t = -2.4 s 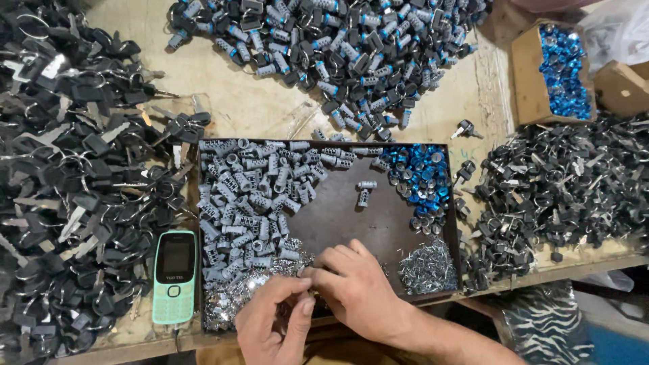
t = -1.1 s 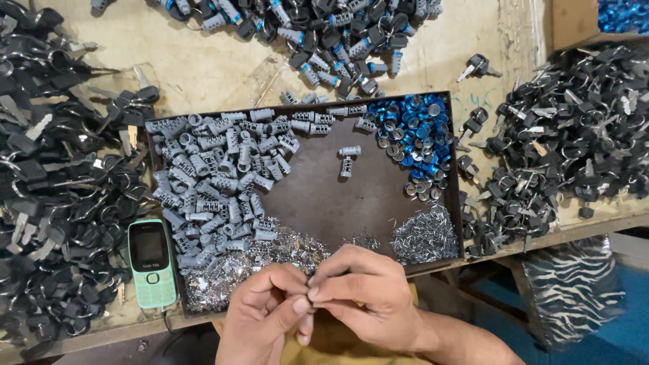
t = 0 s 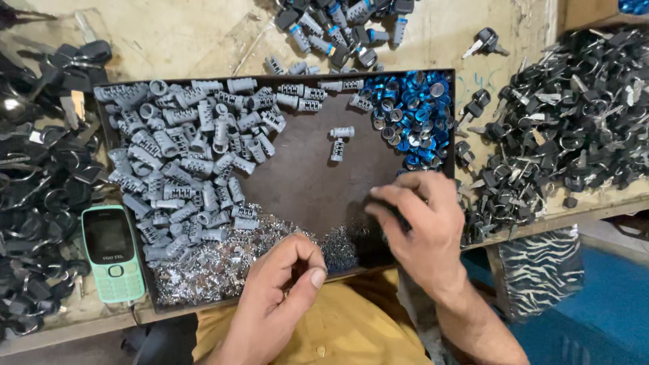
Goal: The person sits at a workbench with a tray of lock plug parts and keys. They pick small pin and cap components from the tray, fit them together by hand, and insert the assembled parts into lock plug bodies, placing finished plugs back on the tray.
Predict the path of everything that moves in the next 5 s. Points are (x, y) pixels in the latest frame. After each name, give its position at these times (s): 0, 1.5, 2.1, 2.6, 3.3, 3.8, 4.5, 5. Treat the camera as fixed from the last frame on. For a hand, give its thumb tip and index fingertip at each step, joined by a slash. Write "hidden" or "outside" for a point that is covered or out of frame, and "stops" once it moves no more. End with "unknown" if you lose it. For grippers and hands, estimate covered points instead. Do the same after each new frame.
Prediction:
small metal cap component: hidden (349, 263) (345, 260) (344, 260) (343, 259) (333, 256) (338, 257) (341, 258)
left hand: (320, 276)/(314, 276) (338, 262)/(336, 266) (337, 262)/(336, 263) (339, 269)/(337, 265) (334, 267)/(335, 260) (324, 260)/(328, 258) (341, 273)/(336, 276) (331, 257)/(335, 259)
right hand: (376, 207)/(381, 192) (362, 263)/(361, 258) (356, 260)/(353, 253) (357, 264)/(355, 256) (352, 260)/(352, 253) (414, 225)/(415, 203) (446, 213)/(446, 226) (346, 263)/(355, 257)

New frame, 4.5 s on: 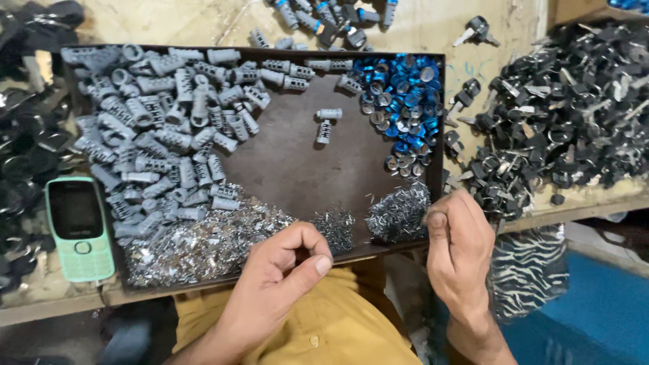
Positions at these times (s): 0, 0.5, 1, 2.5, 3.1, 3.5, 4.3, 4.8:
grey slotted lock plug body: (330, 115) (330, 115) (330, 115) (323, 225) (302, 242) (299, 253) (305, 256) (97, 359)
small metal cap component: (324, 246) (327, 247) (332, 253) (302, 237) hidden hidden hidden hidden
left hand: (327, 263)/(322, 266) (317, 245)/(321, 247) (326, 253)/(327, 252) (297, 242)/(293, 242) (287, 248)/(280, 249) (296, 253)/(276, 256) (292, 254)/(282, 249) outside
right hand: (435, 205)/(434, 218) (332, 252)/(341, 245) (339, 261)/(346, 255) (335, 231)/(322, 214) (313, 233)/(288, 224) (317, 244)/(287, 233) (309, 256)/(312, 219) (193, 282)/(152, 235)

